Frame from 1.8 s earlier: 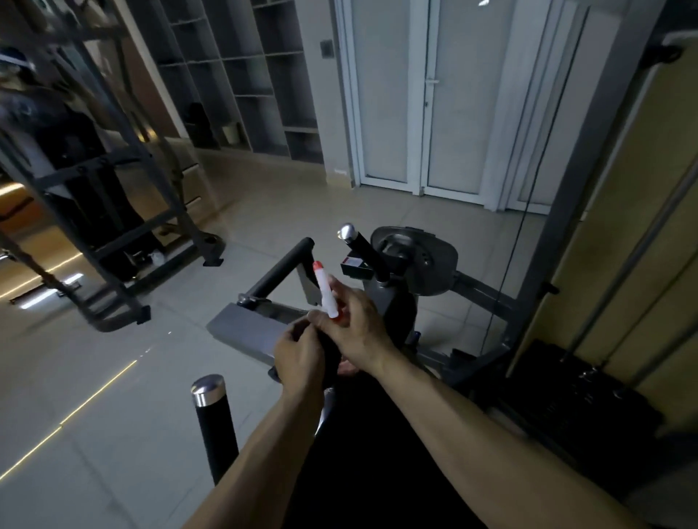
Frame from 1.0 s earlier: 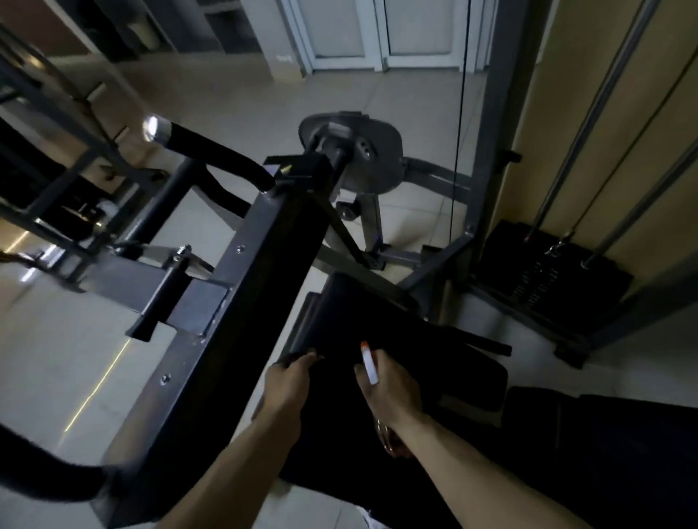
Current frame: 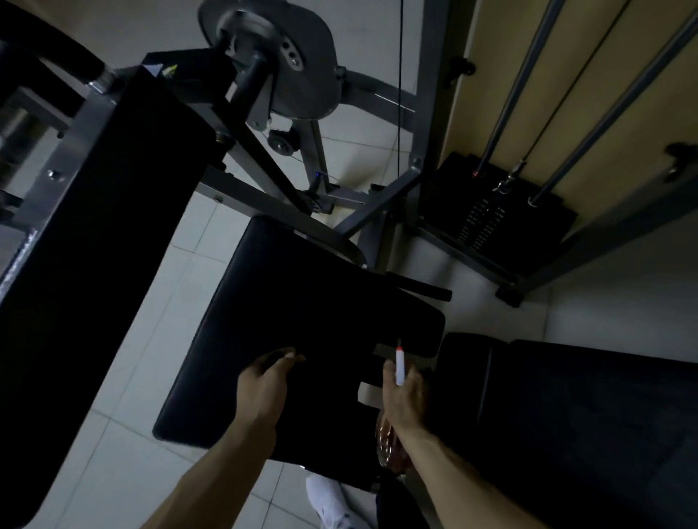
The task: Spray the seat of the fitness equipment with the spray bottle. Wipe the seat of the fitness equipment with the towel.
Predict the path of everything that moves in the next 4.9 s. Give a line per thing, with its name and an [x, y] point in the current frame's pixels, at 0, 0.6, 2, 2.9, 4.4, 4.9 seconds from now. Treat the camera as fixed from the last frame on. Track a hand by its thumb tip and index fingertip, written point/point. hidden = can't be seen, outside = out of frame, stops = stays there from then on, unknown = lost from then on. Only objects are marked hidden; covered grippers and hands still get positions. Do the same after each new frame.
clear spray bottle with white and red nozzle: [394, 423] [261, 507] outside outside hidden hidden
small dark towel: [281, 365] [186, 524] outside outside [280, 253] [235, 242]
left hand: [292, 358]/[298, 353] [178, 486]/[191, 482] outside outside [277, 303]/[227, 262] [274, 318]/[208, 284]
right hand: [387, 363]/[393, 371] [231, 440]/[245, 443] outside/[181, 500] outside [288, 264]/[281, 242] [244, 263]/[230, 250]

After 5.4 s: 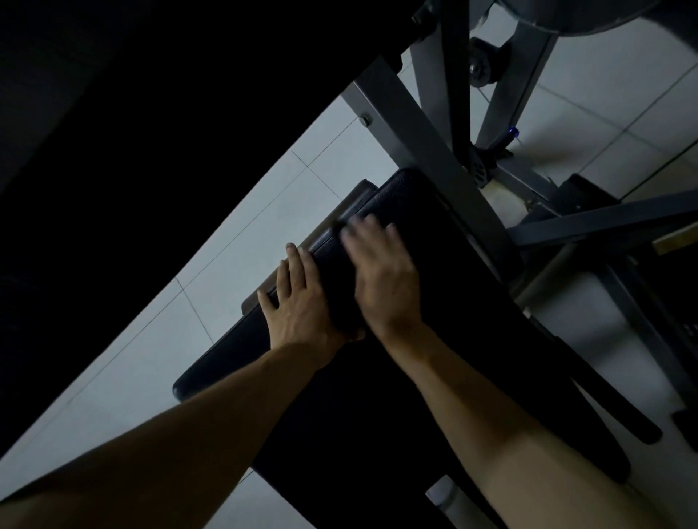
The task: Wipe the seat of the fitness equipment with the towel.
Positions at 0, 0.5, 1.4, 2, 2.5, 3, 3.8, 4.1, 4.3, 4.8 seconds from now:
small dark towel: [347, 232] [377, 244] [404, 206] [455, 263] [351, 325] [283, 280] [407, 213] [343, 306] [370, 297] [378, 340]
left hand: [366, 332]/[298, 246] [365, 334]/[300, 248] [392, 349]/[344, 251] [399, 348]/[347, 250] [346, 360]/[289, 277] [324, 369]/[260, 291] [324, 376]/[260, 294] [326, 373]/[260, 294] [325, 376]/[262, 295] [385, 400]/[344, 318]
right hand: [364, 254]/[351, 225] [383, 276]/[368, 248] [411, 225]/[411, 188] [457, 287]/[464, 252] [370, 336]/[350, 311] [287, 303]/[279, 281] [407, 225]/[412, 205] [350, 327]/[335, 294] [392, 299]/[380, 279] [387, 353]/[374, 320]

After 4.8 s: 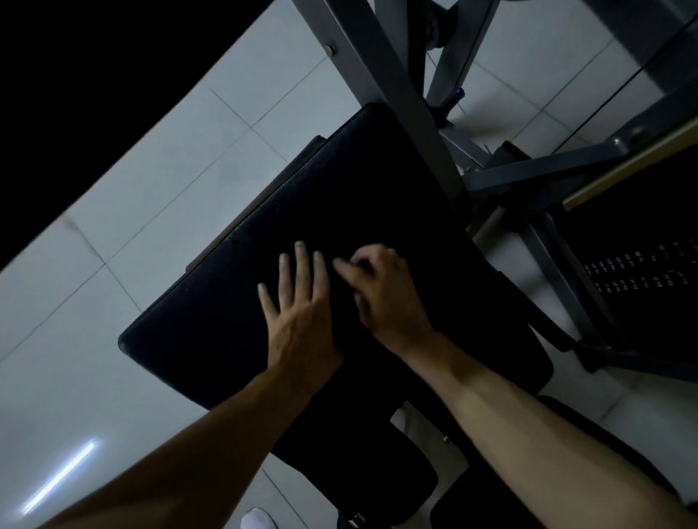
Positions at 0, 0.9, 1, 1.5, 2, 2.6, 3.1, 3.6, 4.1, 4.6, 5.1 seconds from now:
small dark towel: [349, 273] [428, 258] [383, 322] [440, 323] [462, 340] [468, 350] [487, 357] [526, 360] [540, 364] [552, 351] [461, 342]
left hand: [357, 329]/[315, 251] [370, 345]/[335, 257] [375, 333]/[335, 256] [419, 344]/[413, 263] [419, 340]/[414, 265] [439, 357]/[452, 284] [447, 368]/[477, 305] [443, 363]/[475, 305] [437, 366]/[475, 306] [439, 364]/[476, 305] [410, 340]/[410, 281]
right hand: [357, 284]/[344, 254] [421, 292]/[421, 259] [384, 338]/[377, 303] [427, 335]/[426, 306] [443, 342]/[446, 317] [462, 355]/[459, 331] [495, 360]/[493, 343] [523, 361]/[527, 352] [541, 370]/[544, 352] [548, 365]/[558, 344] [441, 345]/[455, 319]

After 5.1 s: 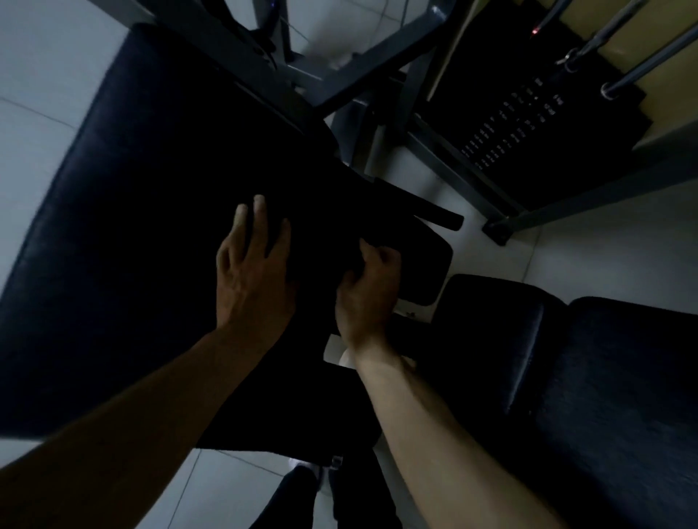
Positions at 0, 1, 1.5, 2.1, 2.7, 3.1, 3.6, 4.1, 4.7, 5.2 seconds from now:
small dark towel: [356, 257] [262, 199] [166, 308] [72, 288] [27, 209] outside [101, 309] [183, 311] [242, 332] [274, 340]
left hand: [302, 275]/[276, 216] [131, 364]/[9, 310] [125, 355]/[6, 300] [125, 350]/[3, 301] [126, 355]/[1, 306] [120, 352]/[3, 305] [123, 354]/outside [215, 352]/[135, 306] [225, 355]/[142, 309] [259, 379]/[196, 323]
right hand: [337, 268]/[342, 237] [254, 214]/[259, 200] [188, 320]/[161, 300] [90, 292]/[79, 279] [50, 216]/[39, 208] [12, 285]/[10, 271] [132, 302]/[108, 289] [195, 338]/[170, 309] [258, 346]/[221, 326] [281, 351]/[260, 328]

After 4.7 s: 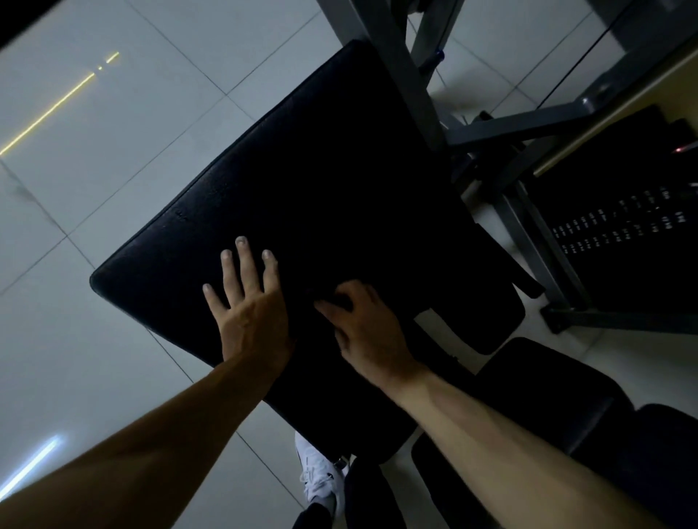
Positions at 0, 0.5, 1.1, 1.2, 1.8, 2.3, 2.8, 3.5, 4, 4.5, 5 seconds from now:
small dark towel: [327, 305] [349, 324] [342, 356] [375, 309] [305, 247] [250, 230] [232, 187] [126, 232] [106, 251] [166, 334] [176, 354]
left hand: [301, 319]/[260, 252] [320, 352]/[295, 282] [321, 366]/[303, 294] [319, 363]/[304, 296] [194, 308]/[88, 280] [184, 298]/[90, 260] [184, 299]/[90, 261] [181, 301]/[87, 265] [176, 303]/[129, 287] [134, 349]/[135, 301] [121, 339]/[130, 300]
right hand: [334, 323]/[316, 293] [351, 336]/[342, 308] [352, 358]/[341, 334] [377, 321]/[368, 297] [326, 262]/[317, 238] [266, 229]/[265, 222] [247, 201]/[229, 182] [139, 246]/[124, 235] [126, 250]/[108, 241] [172, 313]/[162, 314] [185, 351]/[181, 351]

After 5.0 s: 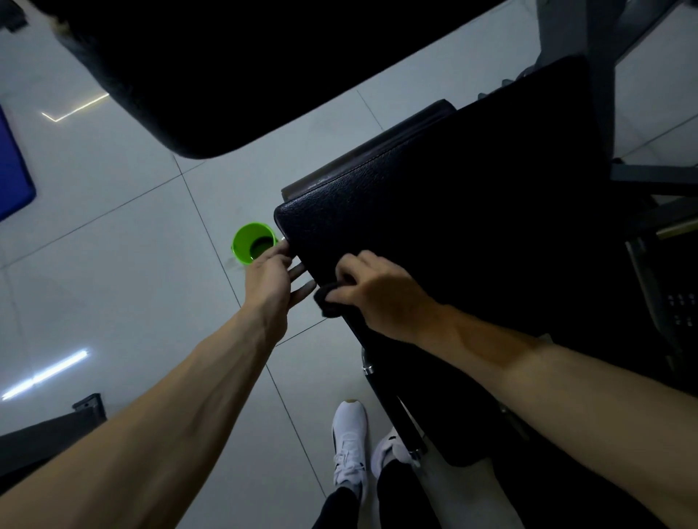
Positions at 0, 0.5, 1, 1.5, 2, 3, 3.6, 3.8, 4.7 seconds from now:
small dark towel: [330, 299] [284, 227] [377, 230] [388, 304] [387, 331] [416, 400] [430, 429] [482, 369] [457, 463]
left hand: [285, 271]/[302, 239] [267, 256]/[300, 251] [316, 266]/[309, 261] [347, 292]/[332, 290] [347, 295]/[336, 300] [387, 359]/[381, 369] [390, 364]/[388, 383] [423, 395]/[412, 401] [426, 423]/[464, 381]
right hand: [342, 298]/[331, 298] [314, 229]/[289, 227] [398, 235]/[383, 225] [414, 291]/[401, 279] [405, 340]/[389, 327] [426, 417]/[412, 394] [441, 454]/[427, 428] [484, 393]/[473, 367] [463, 476]/[463, 442]

